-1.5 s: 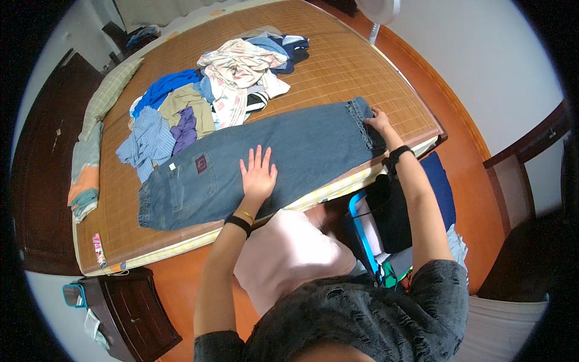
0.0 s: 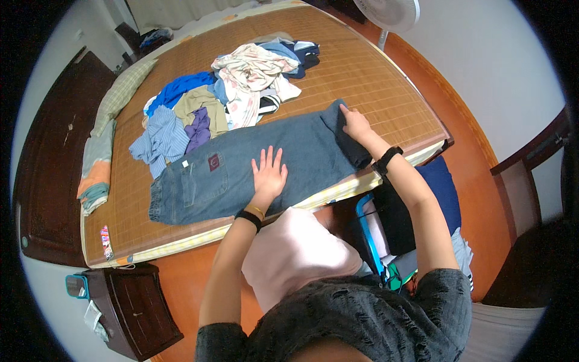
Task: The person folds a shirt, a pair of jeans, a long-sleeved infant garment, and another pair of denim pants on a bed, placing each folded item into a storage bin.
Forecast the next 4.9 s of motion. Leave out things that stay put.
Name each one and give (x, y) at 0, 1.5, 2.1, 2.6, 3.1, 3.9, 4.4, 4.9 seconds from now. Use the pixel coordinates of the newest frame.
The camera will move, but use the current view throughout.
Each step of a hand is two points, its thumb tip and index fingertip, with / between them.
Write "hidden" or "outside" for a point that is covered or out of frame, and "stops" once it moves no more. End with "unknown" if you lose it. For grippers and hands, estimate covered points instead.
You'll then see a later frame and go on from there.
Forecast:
blue-gray jeans with elastic waist: (253, 167) (258, 165) (277, 165) (276, 164) (274, 163) (270, 170) (264, 167) (260, 168)
right hand: (343, 127)/(338, 105) (347, 131)/(352, 117) (339, 133)/(338, 114) (333, 138)/(336, 119) (333, 133)/(330, 111) (299, 159)/(301, 135) (313, 140)/(313, 121) (287, 149)/(284, 127)

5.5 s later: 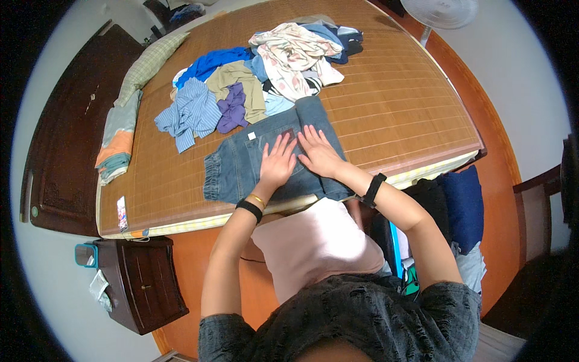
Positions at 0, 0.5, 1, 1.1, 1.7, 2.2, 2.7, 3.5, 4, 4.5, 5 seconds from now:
blue-gray jeans with elastic waist: (285, 154) (303, 150) (329, 146) (323, 146) (330, 151) (319, 153) (319, 150) (317, 153) (330, 156) (341, 177) (475, 275)
left hand: (292, 156)/(293, 140) (325, 154)/(321, 136) (307, 164)/(308, 143) unknown
right hand: (300, 158)/(299, 134) (334, 150)/(328, 133) (366, 129)/(372, 110) (365, 126)/(376, 106) (340, 136)/(344, 113) (323, 160)/(321, 133) (333, 141)/(345, 116) (313, 148)/(306, 130) (317, 158)/(320, 132) (335, 183)/(342, 158) (461, 294)/(475, 274)

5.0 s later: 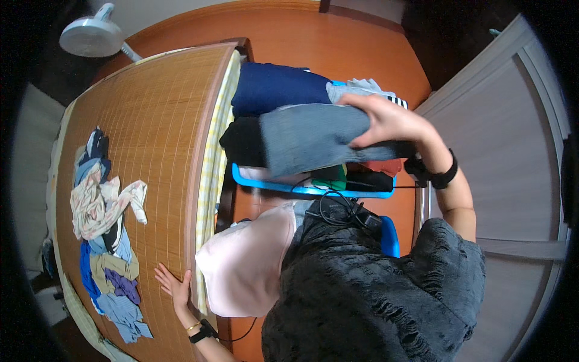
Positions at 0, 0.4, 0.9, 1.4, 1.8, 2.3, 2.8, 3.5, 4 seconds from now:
blue-gray jeans with elastic waist: (326, 138) (358, 145) (357, 135) (350, 155) stops
white peach-print pants: (98, 205) (98, 205) (98, 205) (98, 205) (98, 205) (91, 215) (106, 296) (140, 244) (154, 241)
right hand: (361, 145)/(346, 115) (363, 148)/(358, 125) (366, 131)/(351, 113) (327, 131)/(310, 105) (179, 206)/(165, 203) (141, 214)/(140, 207) (216, 274)/(220, 286) (168, 170)/(150, 172) (183, 194)/(172, 195)

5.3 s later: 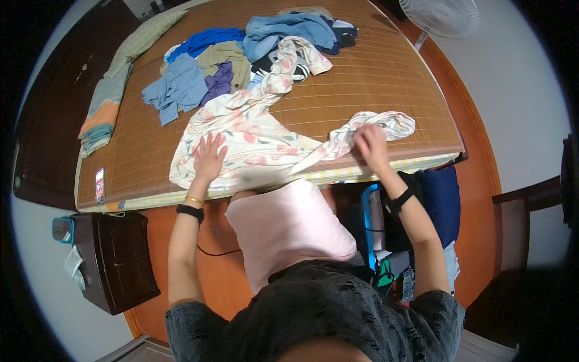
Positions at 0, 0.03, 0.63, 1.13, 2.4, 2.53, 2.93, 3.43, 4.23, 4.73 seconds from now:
white peach-print pants: (249, 140) (247, 142) (246, 142) (267, 141) (291, 145) (291, 142) (287, 142) (258, 140) (258, 138) (277, 145)
left hand: (220, 150)/(213, 136) (219, 150)/(212, 135) (194, 152)/(188, 140) (282, 167)/(282, 158) (266, 148)/(268, 137) (266, 152)/(269, 134) (271, 151)/(270, 131) (240, 133)/(238, 114) (238, 136)/(226, 118) (226, 120)/(226, 111)
right hand: (361, 132)/(364, 124) (368, 125)/(371, 114) (416, 137)/(412, 123) (404, 126)/(408, 114) (391, 127)/(387, 118) (386, 126)/(385, 115) (404, 124)/(410, 116) (378, 82)/(382, 82) (363, 43)/(362, 44) (381, 102)/(380, 100)

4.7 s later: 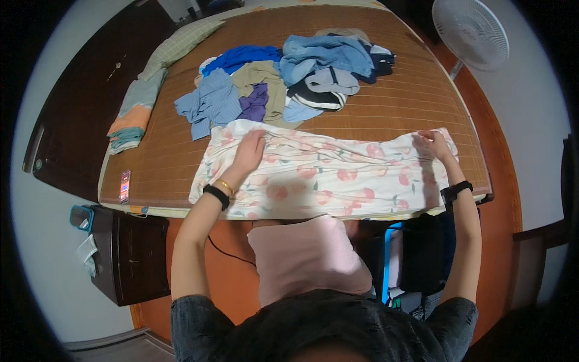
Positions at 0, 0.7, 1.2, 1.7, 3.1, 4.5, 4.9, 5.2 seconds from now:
white peach-print pants: (312, 176) (309, 161) (300, 172) (295, 182) (330, 178) (365, 175) (350, 177) (333, 177)
left hand: (263, 142)/(264, 132) (230, 130)/(226, 127) (200, 152)/(195, 148) (203, 192)/(208, 183) unknown
right hand: (419, 140)/(418, 136) (388, 115)/(392, 109) (408, 148)/(405, 137) (362, 198)/(348, 183) (403, 137)/(404, 122) (460, 165)/(461, 169) (451, 164)/(453, 169) (452, 168)/(457, 171)

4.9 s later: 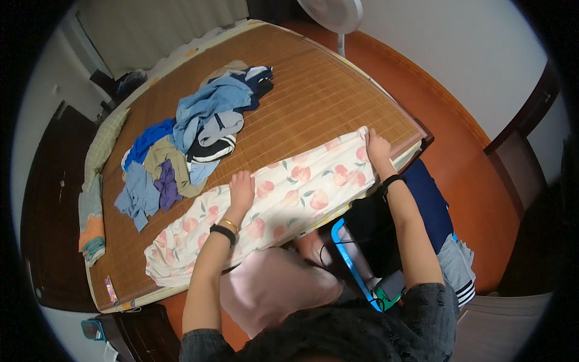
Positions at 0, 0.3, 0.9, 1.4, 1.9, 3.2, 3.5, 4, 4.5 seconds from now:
white peach-print pants: (271, 201) (256, 209) (258, 199) (260, 195) (254, 200) (248, 200) (246, 203) (246, 202) (236, 206)
left hand: (253, 178)/(248, 175) (230, 193)/(218, 184) (212, 194)/(214, 181) (258, 224)/(260, 205) unknown
right hand: (366, 133)/(372, 135) (368, 136)/(376, 135) (362, 126)/(368, 122) (362, 141)/(369, 136) (345, 145)/(342, 134) (326, 153)/(318, 132) (320, 159)/(322, 137) (331, 151)/(331, 133) (309, 159)/(300, 146)

